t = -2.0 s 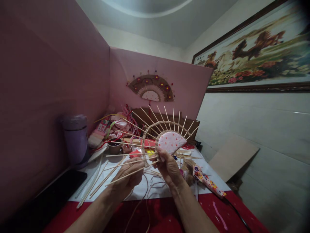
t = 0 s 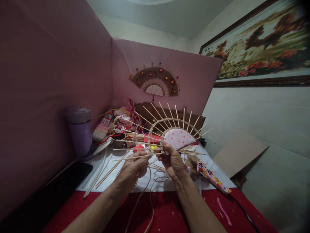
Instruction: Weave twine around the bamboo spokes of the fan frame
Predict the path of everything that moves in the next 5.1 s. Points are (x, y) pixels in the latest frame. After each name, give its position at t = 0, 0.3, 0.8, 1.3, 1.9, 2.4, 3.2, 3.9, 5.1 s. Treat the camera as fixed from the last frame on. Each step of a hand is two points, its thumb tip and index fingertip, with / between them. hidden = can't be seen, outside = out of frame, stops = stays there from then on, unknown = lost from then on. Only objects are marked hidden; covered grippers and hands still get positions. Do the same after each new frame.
bamboo fan frame with pink dotted center: (175, 135) (177, 135) (177, 136) (177, 137) (177, 137) (177, 141) (167, 130) (179, 139) (172, 136)
jute twine: (148, 183) (145, 180) (143, 180) (142, 180) (142, 181) (140, 183) (137, 176) (142, 181) (145, 180)
left hand: (150, 156)/(148, 159) (148, 154)/(144, 153) (148, 152)/(144, 154) (148, 154)/(143, 153) (148, 152)/(144, 154) (146, 152)/(144, 157) (138, 147)/(136, 146) (141, 147)/(142, 156) (141, 145)/(139, 155)
right hand: (162, 143)/(161, 143) (162, 142)/(160, 142) (160, 144)/(159, 144) (159, 144)/(159, 144) (159, 144)/(159, 145) (157, 146)/(158, 146) (151, 135)/(149, 136) (160, 144)/(159, 144) (230, 145)/(223, 142)

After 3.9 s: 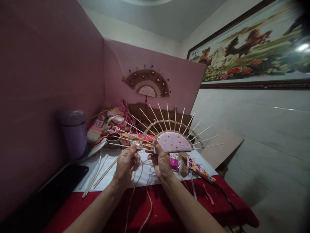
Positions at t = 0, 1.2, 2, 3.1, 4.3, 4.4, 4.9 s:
bamboo fan frame with pink dotted center: (171, 137) (165, 134) (164, 135) (163, 137) (162, 139) (162, 139) (160, 134)
floral-patterned glue gun: (200, 170) (200, 170) (200, 170) (200, 170) (204, 164) stops
left hand: (138, 145)/(139, 154) (138, 143)/(136, 153) (136, 143)/(137, 149) (138, 144)/(138, 152) (139, 145)/(136, 154) (139, 145)/(136, 153) (133, 142)/(133, 151)
right hand: (155, 141)/(154, 142) (212, 140)/(207, 137) (223, 142)/(227, 136) unknown

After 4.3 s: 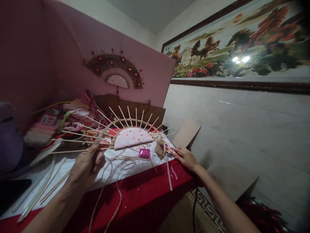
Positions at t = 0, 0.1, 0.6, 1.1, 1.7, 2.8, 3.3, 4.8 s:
bamboo fan frame with pink dotted center: (131, 133) (131, 133) (128, 128) (127, 122) (139, 127) (137, 130) (138, 130) (136, 129)
jute twine: (109, 175) (109, 176) (104, 175) (101, 174) (105, 173) (100, 175) (103, 167) (101, 169)
left hand: (103, 142)/(100, 153) (104, 142)/(100, 152) (95, 141)/(96, 151) (96, 142)/(102, 146) (108, 147)/(109, 150) (110, 146)/(109, 149) (109, 148)/(109, 150) (106, 147)/(107, 149)
right hand: (175, 156)/(172, 150) (176, 156)/(172, 150) (129, 150)/(123, 152) (109, 132)/(102, 128) (120, 137)/(118, 132) (117, 138)/(115, 135) (116, 139)/(113, 137) (121, 137)/(119, 131)

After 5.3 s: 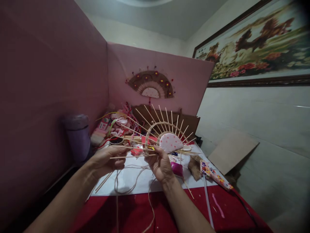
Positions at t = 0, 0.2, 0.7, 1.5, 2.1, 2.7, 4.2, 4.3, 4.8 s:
bamboo fan frame with pink dotted center: (168, 138) (168, 139) (167, 137) (162, 137) (164, 137) (162, 138) (160, 138) (159, 138) (157, 138)
jute twine: (117, 178) (107, 179) (122, 146) (135, 141) (123, 140) (102, 178) (117, 141) (120, 137) (132, 135)
left hand: (129, 148)/(129, 150) (122, 147)/(122, 147) (121, 144)/(119, 144) (135, 134)/(136, 136) (121, 138)/(122, 138) (130, 144)/(129, 145) (116, 138)/(112, 142) (118, 136)/(116, 137) (131, 130)/(132, 130)
right hand: (154, 147)/(152, 139) (155, 146)/(152, 140) (151, 148)/(147, 144) (145, 155)/(139, 151) (148, 153)/(144, 148) (150, 153)/(143, 150) (147, 156)/(141, 149) (145, 158)/(139, 151) (144, 161)/(136, 154)

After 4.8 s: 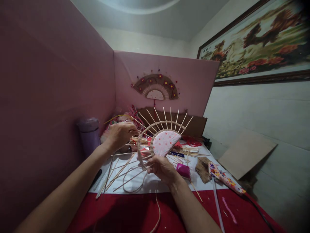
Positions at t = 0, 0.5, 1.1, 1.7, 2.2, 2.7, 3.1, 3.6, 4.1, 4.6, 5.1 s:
bamboo fan frame with pink dotted center: (163, 138) (162, 138) (159, 140) (161, 139) (160, 140) (163, 139) (165, 139) (161, 139) (158, 141) (154, 143) (154, 141)
jute twine: (138, 136) (134, 131) (127, 131) (123, 168) (138, 149) (121, 197) (121, 198) (114, 210) (114, 207) (114, 207) (117, 202)
left hand: (137, 131)/(138, 132) (131, 131)/(132, 130) (122, 129)/(121, 127) (135, 143)/(139, 142) (141, 150)/(146, 151) (145, 153)/(146, 153) (142, 151)/(145, 148) (139, 151)/(142, 148) (137, 152)/(138, 152) (137, 151)/(137, 154) (141, 152)/(144, 156)
right hand: (150, 161)/(143, 154) (152, 160)/(144, 154) (156, 157)/(150, 149) (157, 157)/(150, 148) (155, 160)/(147, 148) (154, 158)/(149, 147) (154, 154)/(150, 147) (153, 155)/(147, 150) (151, 159)/(145, 155) (152, 160)/(145, 156) (159, 149)/(151, 148)

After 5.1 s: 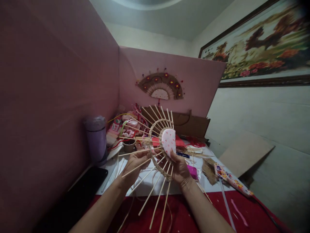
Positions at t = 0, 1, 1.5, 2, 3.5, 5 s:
jute twine: (131, 206) (131, 210) (133, 207) (133, 205) (140, 137) (117, 202)
left hand: (153, 153)/(155, 157) (154, 157)/(156, 157) (154, 160)/(157, 156) (152, 154)/(151, 159) (141, 136)/(135, 138) (143, 138)/(141, 138)

